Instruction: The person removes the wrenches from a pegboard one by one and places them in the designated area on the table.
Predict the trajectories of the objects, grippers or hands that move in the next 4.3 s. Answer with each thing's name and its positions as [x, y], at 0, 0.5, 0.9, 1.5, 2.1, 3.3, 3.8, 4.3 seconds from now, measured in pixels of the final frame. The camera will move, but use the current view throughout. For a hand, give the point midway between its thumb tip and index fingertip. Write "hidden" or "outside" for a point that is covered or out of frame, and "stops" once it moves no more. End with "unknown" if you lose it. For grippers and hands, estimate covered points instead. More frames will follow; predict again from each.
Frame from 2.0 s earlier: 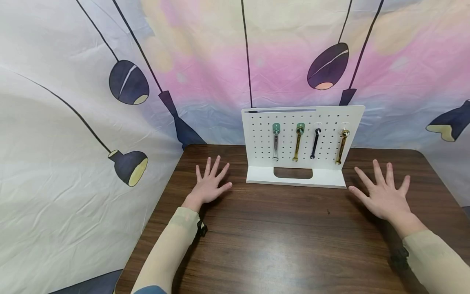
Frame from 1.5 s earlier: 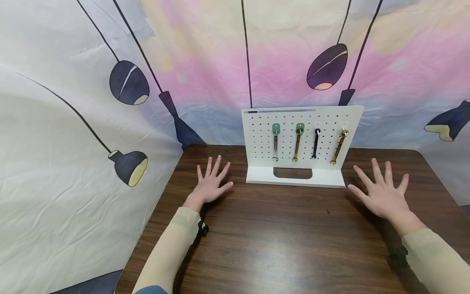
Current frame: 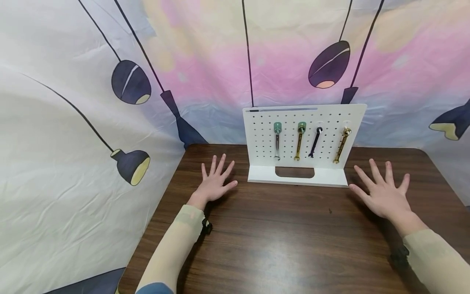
left hand: [229, 172] [229, 171] [221, 165] [222, 154] [234, 143] [243, 130] stops
right hand: [350, 176] [351, 176] [358, 178] [351, 170] [323, 166] [282, 154] [282, 150] [280, 149]

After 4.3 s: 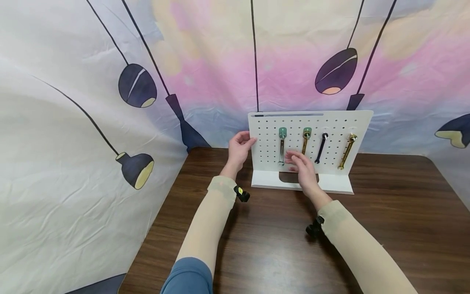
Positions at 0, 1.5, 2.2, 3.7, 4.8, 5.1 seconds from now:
silver combination wrench: [282, 149] [280, 150] [282, 154] [283, 162] stops
right hand: [285, 153] [277, 150] [276, 156] stops

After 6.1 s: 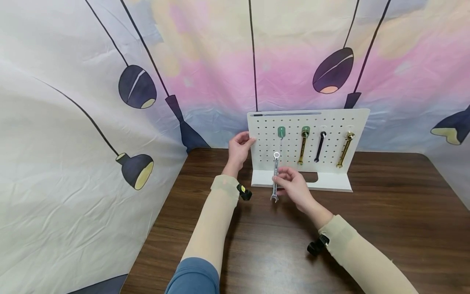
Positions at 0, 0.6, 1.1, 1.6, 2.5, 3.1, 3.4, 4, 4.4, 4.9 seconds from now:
silver combination wrench: [275, 176] [269, 194] [268, 200] [266, 204] [264, 209] stops
right hand: [269, 175] [263, 191] [261, 199] [259, 204] [258, 208] stops

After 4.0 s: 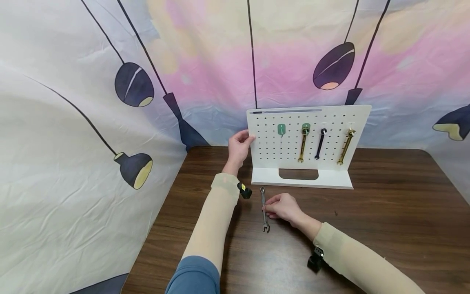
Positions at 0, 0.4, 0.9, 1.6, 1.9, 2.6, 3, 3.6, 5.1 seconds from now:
right hand: [258, 209] [259, 208] [260, 209] [263, 203] [270, 195] [285, 178] [293, 167] [302, 152] [301, 145]

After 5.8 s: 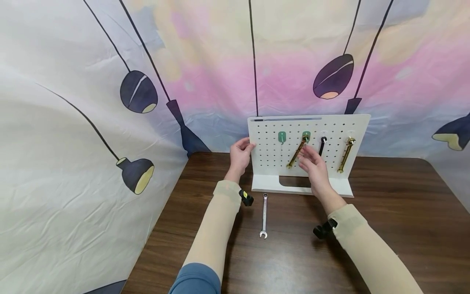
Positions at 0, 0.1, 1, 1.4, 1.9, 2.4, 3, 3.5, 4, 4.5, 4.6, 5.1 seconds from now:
gold combination wrench: [297, 153] [298, 153] [302, 158] [303, 161] [305, 165] [307, 166] [307, 165] [307, 165] [305, 166] [299, 176] [298, 178] [291, 191]
right hand: [298, 151] [298, 151] [297, 157] [297, 161] [299, 163] [302, 165] [302, 165] [302, 164] [300, 165] [293, 175] [291, 178] [286, 189]

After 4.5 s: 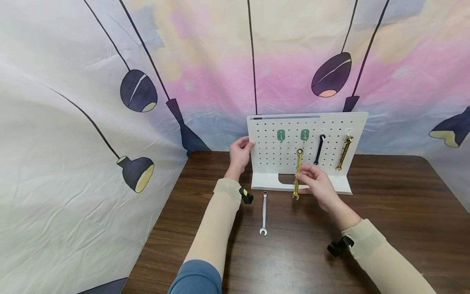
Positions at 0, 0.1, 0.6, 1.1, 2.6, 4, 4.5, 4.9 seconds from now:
gold combination wrench: [298, 174] [297, 176] [291, 188] [287, 196] [277, 210] [275, 215] stops
right hand: [292, 173] [290, 175] [285, 187] [281, 194] [271, 208] [268, 214] stops

